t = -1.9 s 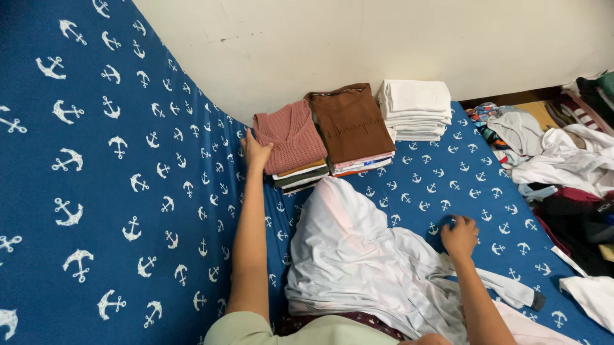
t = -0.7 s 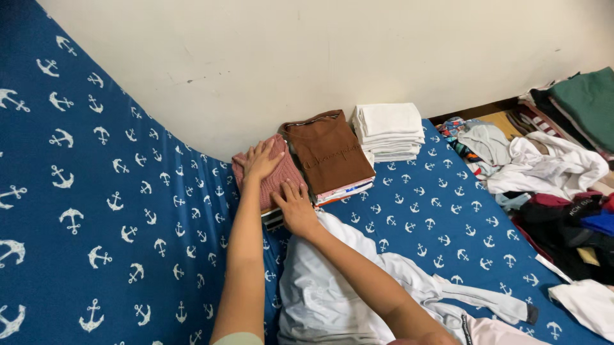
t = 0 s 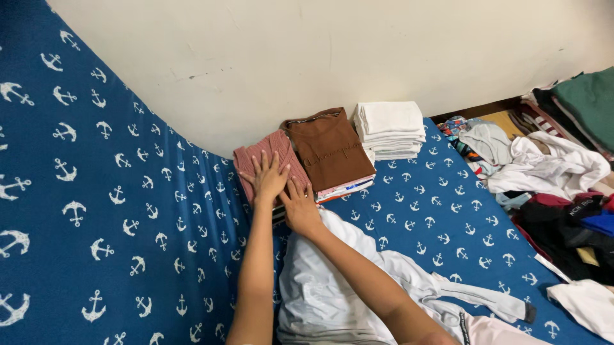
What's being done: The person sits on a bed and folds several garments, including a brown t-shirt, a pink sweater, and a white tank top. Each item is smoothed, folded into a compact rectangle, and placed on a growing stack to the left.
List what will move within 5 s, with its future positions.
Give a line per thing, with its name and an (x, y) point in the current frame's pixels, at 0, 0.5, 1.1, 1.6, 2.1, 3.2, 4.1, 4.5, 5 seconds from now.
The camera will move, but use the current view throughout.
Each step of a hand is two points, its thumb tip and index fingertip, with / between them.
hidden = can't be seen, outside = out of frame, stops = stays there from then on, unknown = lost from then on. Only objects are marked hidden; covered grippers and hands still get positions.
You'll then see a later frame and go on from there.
left hand: (288, 167)/(274, 152) (293, 154)/(276, 138) (297, 147)/(281, 129) (406, 210)/(405, 183) (413, 250)/(415, 216) (419, 259)/(415, 210) (429, 248)/(423, 199) stops
right hand: (287, 210)/(280, 186) (290, 210)/(283, 187) (333, 231)/(331, 213) (427, 253)/(428, 229) (491, 251)/(510, 233) (467, 180)/(474, 172) (486, 160)/(473, 165) (470, 152)/(462, 154) (476, 149)/(466, 146)

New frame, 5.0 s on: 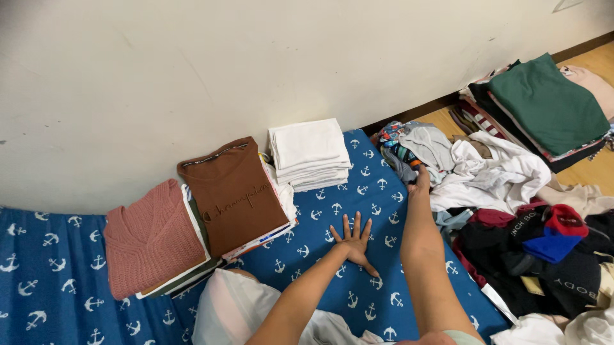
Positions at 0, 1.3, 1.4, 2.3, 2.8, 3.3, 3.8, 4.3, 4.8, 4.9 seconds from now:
pile of colorful underwear: (407, 152) (385, 221) (389, 222) (371, 266) (371, 266) (371, 266) (371, 266) (388, 232) (396, 201) (395, 200)
light gray briefs: (428, 147) (412, 197) (418, 197) (397, 242) (377, 314) (377, 281) (355, 281) stops
left hand: (377, 279)/(367, 219) (355, 266)/(360, 236) (346, 267)/(358, 243) (328, 254)/(334, 238) (351, 289)/(357, 259) (327, 245)/(336, 239) (309, 278)/(315, 280) (309, 267)/(323, 260) (314, 265)/(324, 252) (312, 267)/(317, 251)
right hand: (420, 157)/(411, 153) (408, 230)/(402, 225) (411, 229)/(422, 223) (391, 222)/(397, 214) (401, 286)/(407, 276) (427, 278)/(427, 264) (386, 320)/(383, 312) (404, 227)/(402, 225) (411, 211)/(426, 215) (415, 218)/(429, 225)

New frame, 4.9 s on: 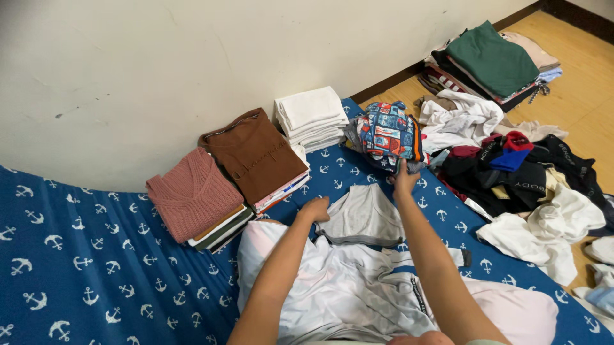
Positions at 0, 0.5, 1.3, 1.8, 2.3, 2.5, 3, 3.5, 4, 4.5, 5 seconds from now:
right hand: (402, 156)/(413, 163) (375, 184)/(370, 176) (405, 233)/(398, 226) (366, 214)/(360, 199) (353, 195)/(362, 179) (354, 193)/(363, 176) (362, 214)/(367, 195) (395, 204)/(399, 202) (398, 197)/(396, 183) (403, 224)/(402, 217) (393, 222)/(393, 220)

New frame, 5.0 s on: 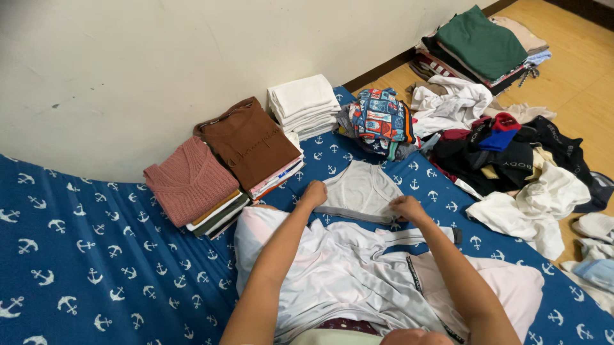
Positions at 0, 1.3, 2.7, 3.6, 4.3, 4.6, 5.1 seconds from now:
left hand: (323, 195)/(327, 192) (322, 197)/(322, 187) (369, 183)/(367, 166) (366, 192)/(359, 176) (345, 190)/(334, 174) (355, 192)/(353, 174) (354, 195)/(353, 179)
right hand: (387, 206)/(387, 204) (341, 199)/(348, 180) (367, 182)/(370, 164) (368, 191)/(372, 174) (388, 196)/(392, 180) (385, 196)/(388, 184) (353, 183)/(354, 168)

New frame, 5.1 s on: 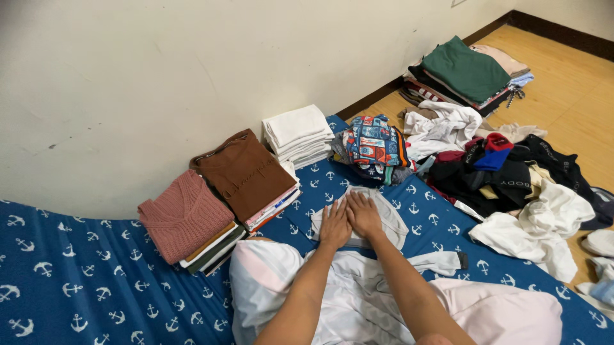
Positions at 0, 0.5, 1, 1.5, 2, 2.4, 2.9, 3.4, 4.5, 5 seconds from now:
left hand: (349, 221)/(347, 205) (349, 221)/(347, 202) (349, 221)/(348, 203) (348, 221)/(344, 202) (347, 221)/(343, 201) (347, 219)/(342, 201) (342, 217)/(337, 199) (327, 219)/(321, 196) (332, 234)/(330, 220) (330, 222)/(331, 210)
right hand: (347, 209)/(348, 194) (354, 202)/(357, 185) (358, 224)/(355, 206) (359, 207)/(361, 189) (360, 210)/(362, 193) (361, 223)/(360, 205) (362, 225)/(362, 207) (368, 222)/(366, 205) stops

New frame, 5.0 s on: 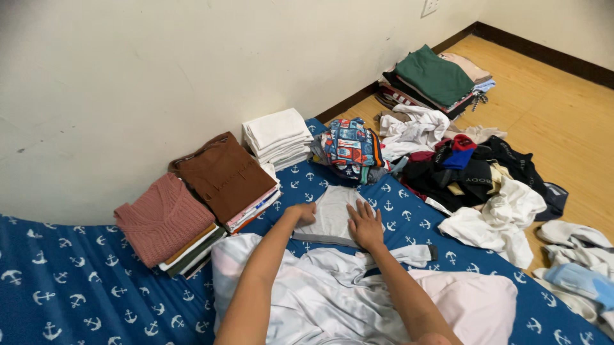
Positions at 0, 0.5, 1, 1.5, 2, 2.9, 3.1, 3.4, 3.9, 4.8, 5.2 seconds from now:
left hand: (312, 222)/(313, 210) (318, 219)/(311, 209) (307, 215)/(299, 195) (337, 218)/(338, 202) (337, 211)/(337, 193) (338, 221)/(335, 204) (338, 221)/(335, 203) (339, 220)/(339, 200) (339, 212)/(339, 193) (339, 215)/(335, 197) (339, 218)/(335, 200)
right hand: (350, 221)/(349, 205) (349, 221)/(348, 205) (358, 225)/(362, 203) (338, 210)/(336, 193) (338, 200)/(341, 185) (343, 220)/(342, 203) (342, 220)/(341, 202) (342, 217)/(342, 199) (343, 209)/(343, 192) (344, 214)/(344, 198) (344, 218)/(344, 200)

